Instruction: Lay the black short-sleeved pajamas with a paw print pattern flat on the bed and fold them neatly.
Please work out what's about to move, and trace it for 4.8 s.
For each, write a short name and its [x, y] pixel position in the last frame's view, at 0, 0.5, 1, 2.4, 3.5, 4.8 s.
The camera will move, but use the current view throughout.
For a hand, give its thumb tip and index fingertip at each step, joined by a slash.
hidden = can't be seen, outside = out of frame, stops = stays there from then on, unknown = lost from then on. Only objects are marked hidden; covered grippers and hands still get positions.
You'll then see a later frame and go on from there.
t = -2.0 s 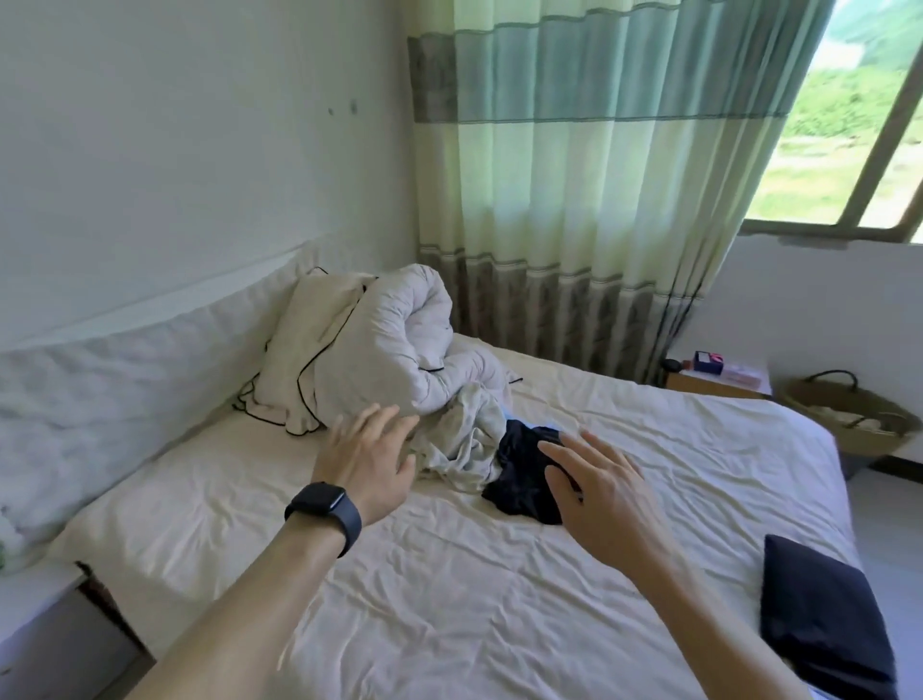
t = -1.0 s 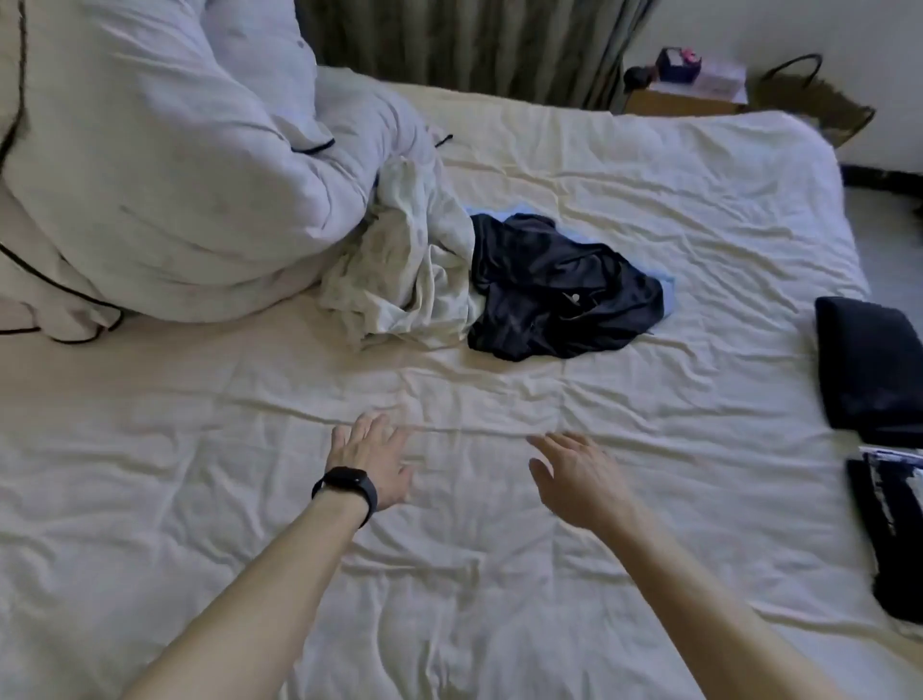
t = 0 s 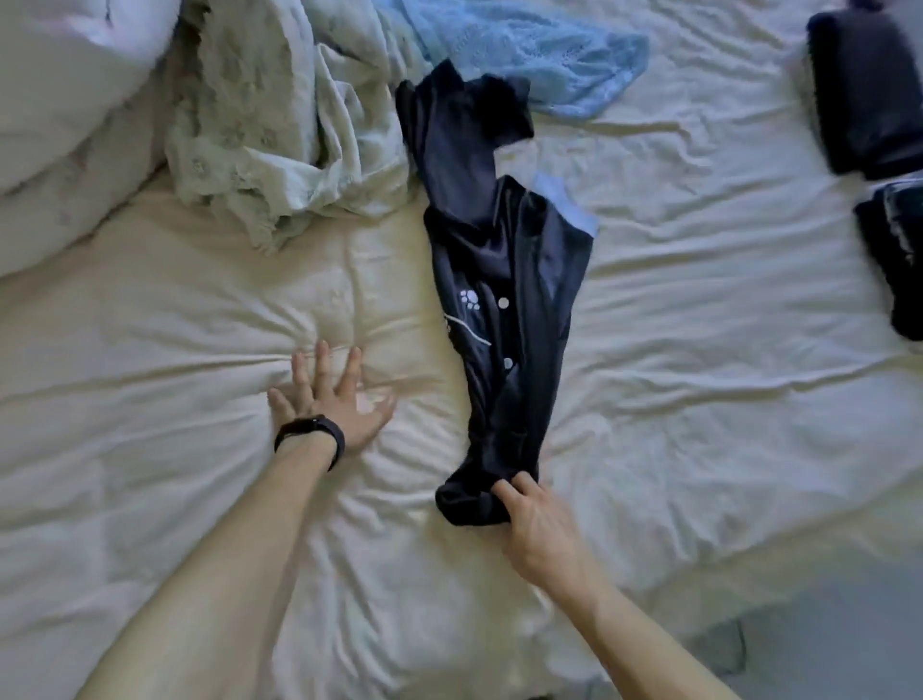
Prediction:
black paw-print pajama shirt: [502, 296] [529, 450] [553, 503] hidden hidden hidden
left hand: [401, 395]/[351, 345] [509, 646]/[486, 565] [464, 612]/[466, 623] unknown
right hand: [514, 508]/[496, 488] [548, 557]/[553, 528] [596, 522]/[600, 520] unknown

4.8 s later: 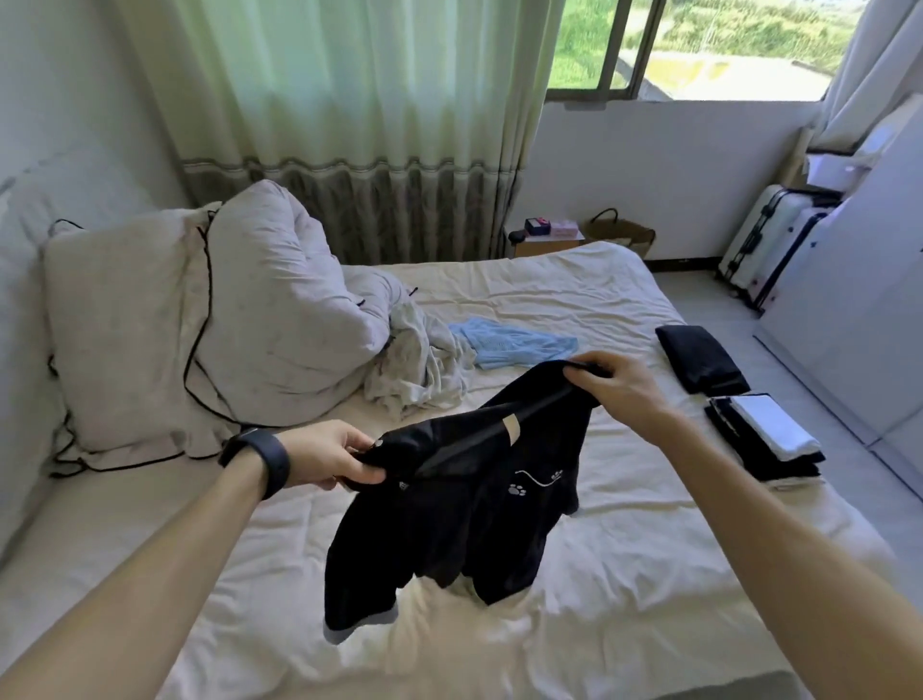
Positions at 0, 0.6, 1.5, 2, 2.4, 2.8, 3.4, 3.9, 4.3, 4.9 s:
black paw-print pajama shirt: [461, 498] [541, 668] outside [460, 520] [442, 504] [438, 519] [445, 543] [449, 560] stops
left hand: [379, 479]/[383, 481] [396, 572]/[377, 581] outside/[385, 692] [340, 421]/[343, 417] [366, 425]/[368, 426] [393, 493]/[382, 469] [374, 670]/[366, 691] outside outside/[383, 669] outside/[453, 690]
right hand: [563, 371]/[562, 369] [668, 505]/[653, 518] [756, 513]/[767, 557] [543, 371]/[548, 384] [503, 404]/[507, 410] [481, 469]/[499, 454] [541, 649]/[557, 662] [584, 663]/[592, 674] [526, 677]/[544, 648] outside

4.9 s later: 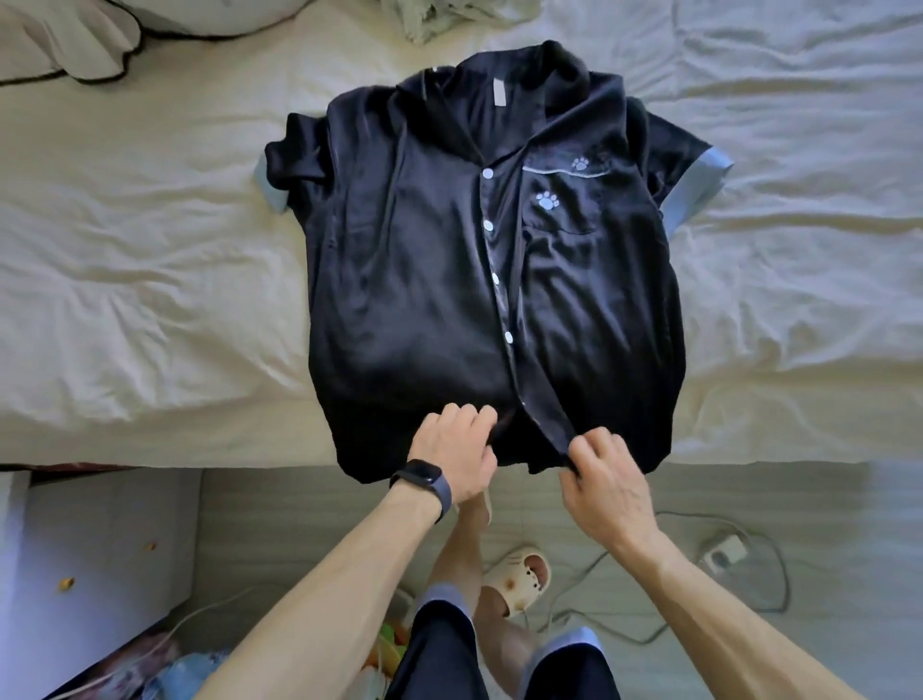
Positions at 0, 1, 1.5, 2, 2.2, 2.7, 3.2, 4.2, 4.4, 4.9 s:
black paw-print pajama shirt: [495, 267] [497, 263] [510, 242] [499, 248] [499, 248] [499, 248] [483, 258] [596, 222] [612, 218] [629, 224]
left hand: [483, 447]/[481, 428] [391, 100]/[390, 96] [423, 89]/[410, 67] [482, 188]/[466, 139] [499, 328]/[464, 284] [468, 350]/[453, 296] [602, 285]/[604, 236] [744, 86]/[745, 85] [781, 101]/[766, 98] [803, 108]/[808, 86]
right hand: [572, 469]/[578, 463] [614, 105]/[626, 122] [597, 83]/[617, 58] [564, 224]/[589, 181] [558, 329]/[575, 290] [590, 309]/[603, 298] [753, 150]/[758, 159] [827, 189]/[824, 193] [832, 147]/[819, 190] [824, 198]/[831, 196]

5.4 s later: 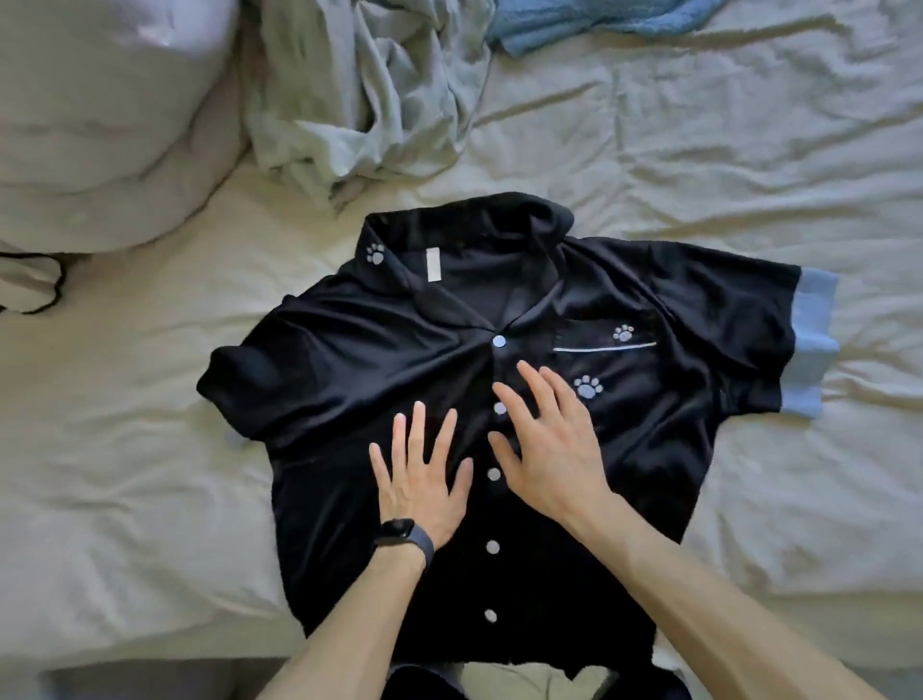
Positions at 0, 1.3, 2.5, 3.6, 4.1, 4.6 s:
black paw-print pajama shirt: [483, 433] [330, 433] [288, 479] [377, 462] [378, 454] [401, 445]
left hand: [470, 459]/[450, 410] [175, 417]/[185, 427] [157, 432]/[147, 429] [248, 475]/[254, 450] [256, 448]/[255, 448] [306, 388]/[306, 348]
right hand: [503, 437]/[511, 388] [171, 344]/[174, 341] [160, 349]/[130, 358] [265, 321]/[278, 317] [267, 351]/[309, 323] [328, 472]/[352, 413]

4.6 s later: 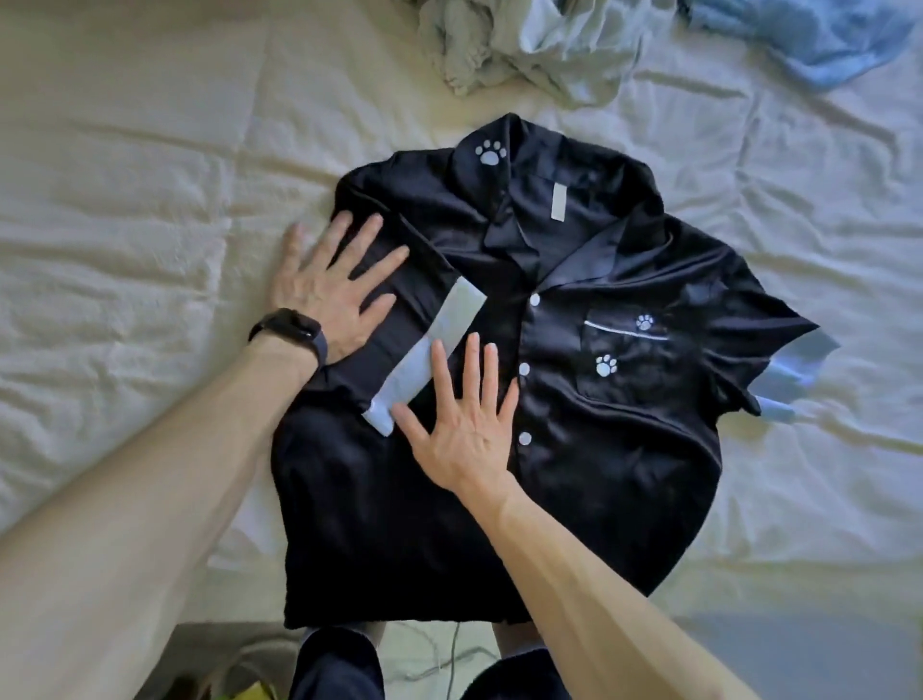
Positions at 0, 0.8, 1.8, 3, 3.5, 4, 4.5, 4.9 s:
black paw-print pajama shirt: [505, 390] [573, 380] [662, 410] [553, 392] [543, 396] [529, 390] stops
left hand: [389, 293]/[400, 243] [753, 369]/[756, 328] [856, 323]/[858, 321] [700, 278]/[695, 277] [733, 291]/[716, 243] [548, 505]/[528, 445] [344, 573]/[264, 550] [323, 608]/[306, 635]
right hand: [399, 402]/[440, 340] [791, 397]/[790, 411] [810, 416]/[816, 421] [706, 418]/[695, 421] [715, 411]/[704, 423] [652, 494]/[662, 479] [616, 595]/[657, 578] [604, 616]/[605, 604]

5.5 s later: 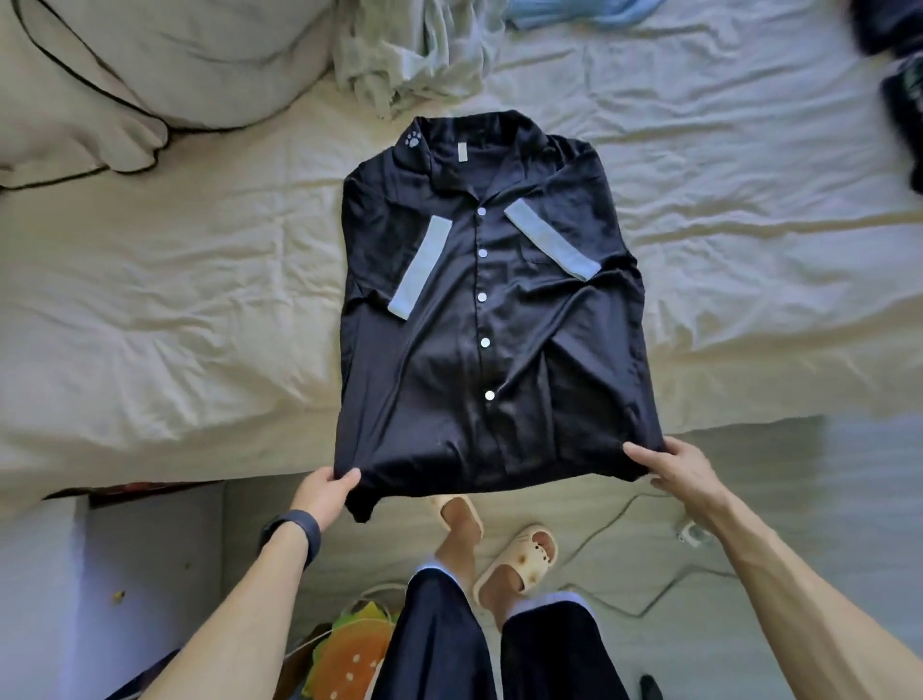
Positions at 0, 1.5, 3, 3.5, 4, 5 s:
black paw-print pajama shirt: [490, 310] [484, 215] [471, 181] stops
left hand: [356, 469]/[353, 478] [308, 145]/[315, 141] [419, 234]/[403, 211] [390, 220]/[374, 195] [419, 163]/[413, 139] [573, 282]/[577, 235]
right hand: [624, 446]/[630, 448] [631, 143]/[628, 138] [528, 226]/[543, 198] [526, 229]/[541, 200] [495, 157]/[506, 132] [598, 191]/[622, 171]

